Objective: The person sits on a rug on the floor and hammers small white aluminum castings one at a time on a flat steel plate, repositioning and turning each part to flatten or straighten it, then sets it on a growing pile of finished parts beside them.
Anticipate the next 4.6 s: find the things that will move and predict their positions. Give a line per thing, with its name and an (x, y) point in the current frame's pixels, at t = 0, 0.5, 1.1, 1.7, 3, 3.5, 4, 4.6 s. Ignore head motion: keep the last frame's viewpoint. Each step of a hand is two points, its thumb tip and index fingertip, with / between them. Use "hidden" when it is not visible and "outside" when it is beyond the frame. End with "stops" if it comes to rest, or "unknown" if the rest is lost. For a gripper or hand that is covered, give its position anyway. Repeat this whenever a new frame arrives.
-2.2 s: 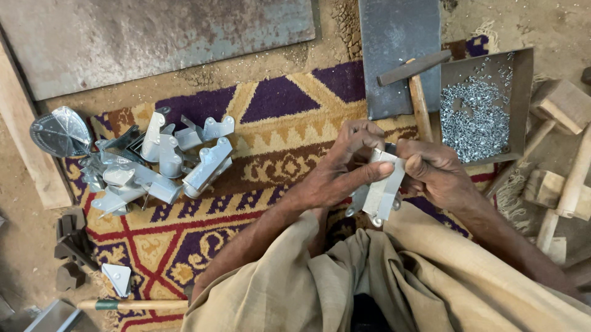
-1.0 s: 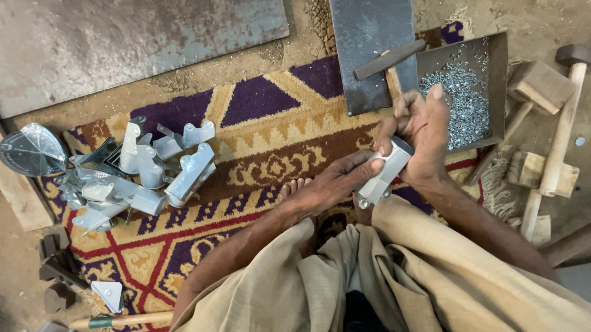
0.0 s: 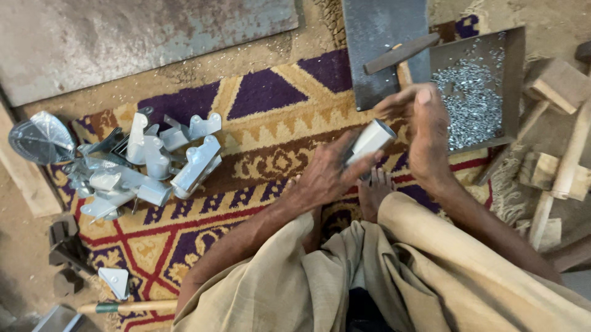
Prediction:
wooden-handled cross-peen hammer: (405, 79) (405, 79) (406, 100) (385, 152) (391, 147) (571, 128) outside (391, 136)
silver metal corner bracket: (370, 143) (344, 126) (347, 118) (348, 113) stops
left hand: (376, 159)/(364, 134) (351, 138)/(339, 122) (354, 130)/(344, 113) (353, 128)/(351, 109) (355, 129)/(345, 104) stops
right hand: (427, 100)/(402, 106) (406, 122)/(435, 106) (416, 137)/(423, 144) (406, 167)/(412, 174) (410, 161)/(414, 160) (529, 167)/(487, 175) (515, 183)/(498, 157) (409, 156)/(420, 160)

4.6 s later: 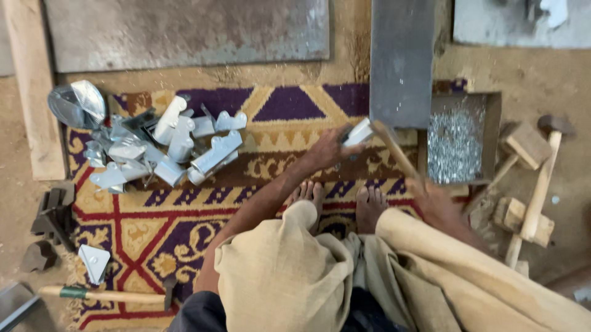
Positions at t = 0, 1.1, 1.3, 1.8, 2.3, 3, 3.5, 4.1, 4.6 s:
wooden-handled cross-peen hammer: (397, 153) (435, 105) (435, 105) (435, 105) (435, 105) (430, 117) (441, 103) (428, 113) (433, 90)
silver metal corner bracket: (357, 134) (346, 97) (350, 102) (357, 118) (352, 151) (387, 64) (386, 68) (388, 69) (357, 81)
left hand: (364, 147)/(356, 130) (381, 67)/(359, 56) (388, 70)/(366, 61) (380, 129)/(362, 105) (352, 114)/(358, 130) (402, 79)/(395, 50) (400, 79)/(401, 53) (396, 81)/(389, 44) (360, 95)/(354, 70)
right hand: (406, 179)/(414, 186) (370, 121)/(370, 112) (375, 122)/(373, 117) (371, 139)/(367, 125) (367, 146)/(368, 152) (436, 147)/(426, 169) (443, 144)/(433, 158) (430, 142)/(422, 158) (434, 131)/(421, 147)

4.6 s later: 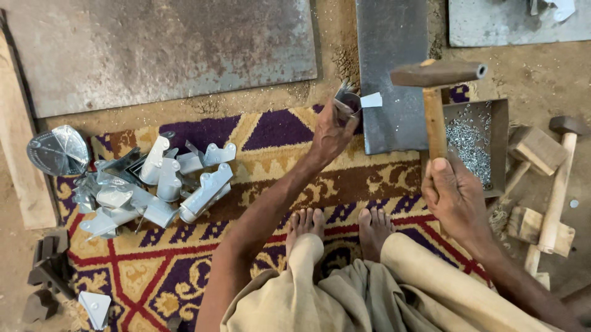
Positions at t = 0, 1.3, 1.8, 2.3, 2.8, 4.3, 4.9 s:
wooden-handled cross-peen hammer: (435, 120) (421, 148) (421, 148) (421, 148) (421, 148) (437, 155) (429, 164)
silver metal corner bracket: (350, 102) (359, 151) (343, 130) (347, 128) (343, 126) (353, 127) (353, 128)
left hand: (355, 116)/(347, 90) (367, 145)/(365, 130) (355, 134)/(354, 124) (359, 137)/(359, 129) (355, 134)/(353, 124) (359, 136)/(358, 128) (359, 136)/(355, 126)
right hand: (439, 164)/(427, 178) (449, 187)/(449, 185) (436, 150)/(465, 125) (380, 137)/(404, 103) (379, 133)/(400, 101) (431, 181)/(429, 192) (425, 184)/(423, 190)

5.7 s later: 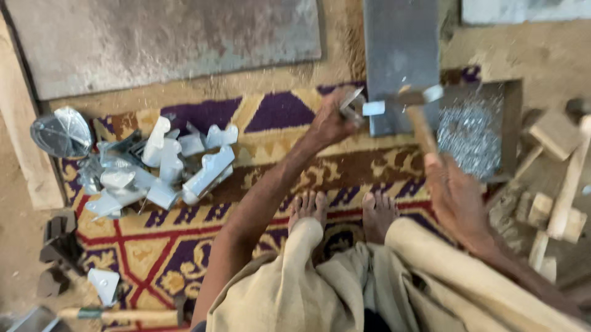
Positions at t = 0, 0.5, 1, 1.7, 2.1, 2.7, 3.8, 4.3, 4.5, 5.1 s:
wooden-handled cross-peen hammer: (422, 129) (411, 132) (523, 116) (436, 134) (439, 123) (448, 138) (422, 125) stops
silver metal corner bracket: (356, 106) (356, 106) (360, 98) (383, 84) (375, 76) (370, 83) (314, 118) hidden hidden hidden
left hand: (362, 117)/(361, 104) (363, 116)/(361, 108) (364, 107)/(362, 94) (382, 116)/(377, 68) (370, 59)/(365, 58) (364, 65)/(363, 72) (302, 64)/(314, 99) (236, 141)/(218, 140) (283, 137)/(273, 135) (319, 117)/(309, 113)
right hand: (429, 161)/(423, 168) (421, 162)/(432, 167) (481, 165)/(462, 167) (436, 160)/(430, 176) (445, 156)/(432, 179) (450, 169)/(444, 176) (440, 141)/(427, 155) (575, 37)/outside outside outside

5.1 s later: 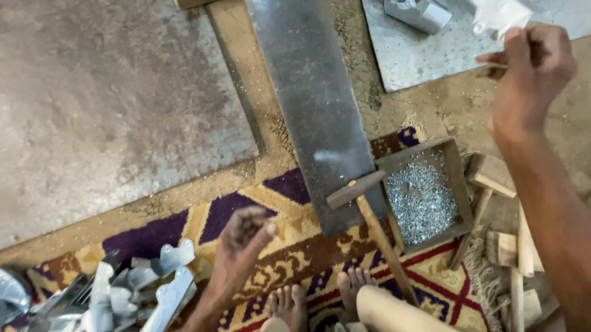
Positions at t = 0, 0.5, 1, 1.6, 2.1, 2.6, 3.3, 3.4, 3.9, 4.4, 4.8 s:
silver metal corner bracket: (500, 16) (249, 247) (270, 257) (278, 250) (285, 254) (285, 253) (291, 260) (291, 263) (293, 261) (291, 264) (297, 269)
left hand: (268, 229)/(260, 215) (223, 206)/(244, 209) (252, 226)/(271, 224) (257, 225)/(279, 222) (271, 232)/(286, 228) (292, 255)/(285, 225) (309, 282)/(277, 220) (308, 288)/(278, 223) (310, 284)/(280, 223) (306, 290)/(279, 226) (307, 299)/(288, 229)
right hand: (517, 35)/(513, 38) (423, 176)/(423, 172) (411, 155)/(421, 155) (414, 201)/(416, 198) (393, 170)/(393, 166) (416, 203)/(405, 192) (386, 226)/(384, 222) (356, 240)/(353, 234) (329, 236)/(330, 229) (332, 234)/(332, 225) (332, 234)/(334, 221)

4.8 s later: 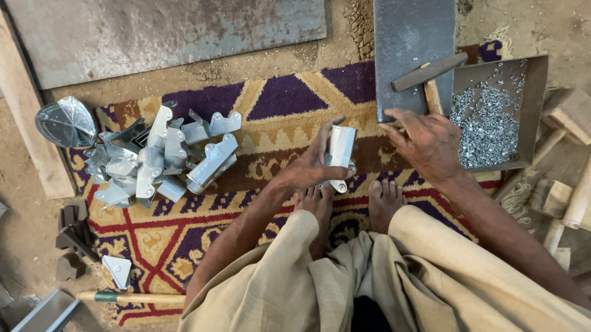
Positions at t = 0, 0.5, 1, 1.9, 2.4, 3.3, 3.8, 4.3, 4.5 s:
wooden-handled cross-peen hammer: (433, 100) (433, 100) (433, 100) (433, 100) (433, 100) (433, 100) (433, 100) (433, 100) (437, 115)
silver metal corner bracket: (340, 155) (366, 173) (385, 187) (409, 183) (409, 175) (403, 170) (389, 161) (362, 138) (367, 135)
left hand: (346, 177)/(339, 118) (372, 160)/(380, 130) (389, 172)/(392, 153) (401, 176)/(411, 169) (408, 204)/(395, 162) (411, 193)/(399, 160) (394, 178)/(383, 149) (368, 151)/(358, 126) (373, 149)/(366, 125)
right hand: (384, 128)/(392, 112) (385, 148)/(383, 160) (419, 161)/(407, 179) (454, 116)/(423, 133) (493, 110)/(442, 128) (478, 114)/(428, 133) (437, 123)/(420, 127) (426, 146)/(456, 132) (421, 147)/(448, 134)

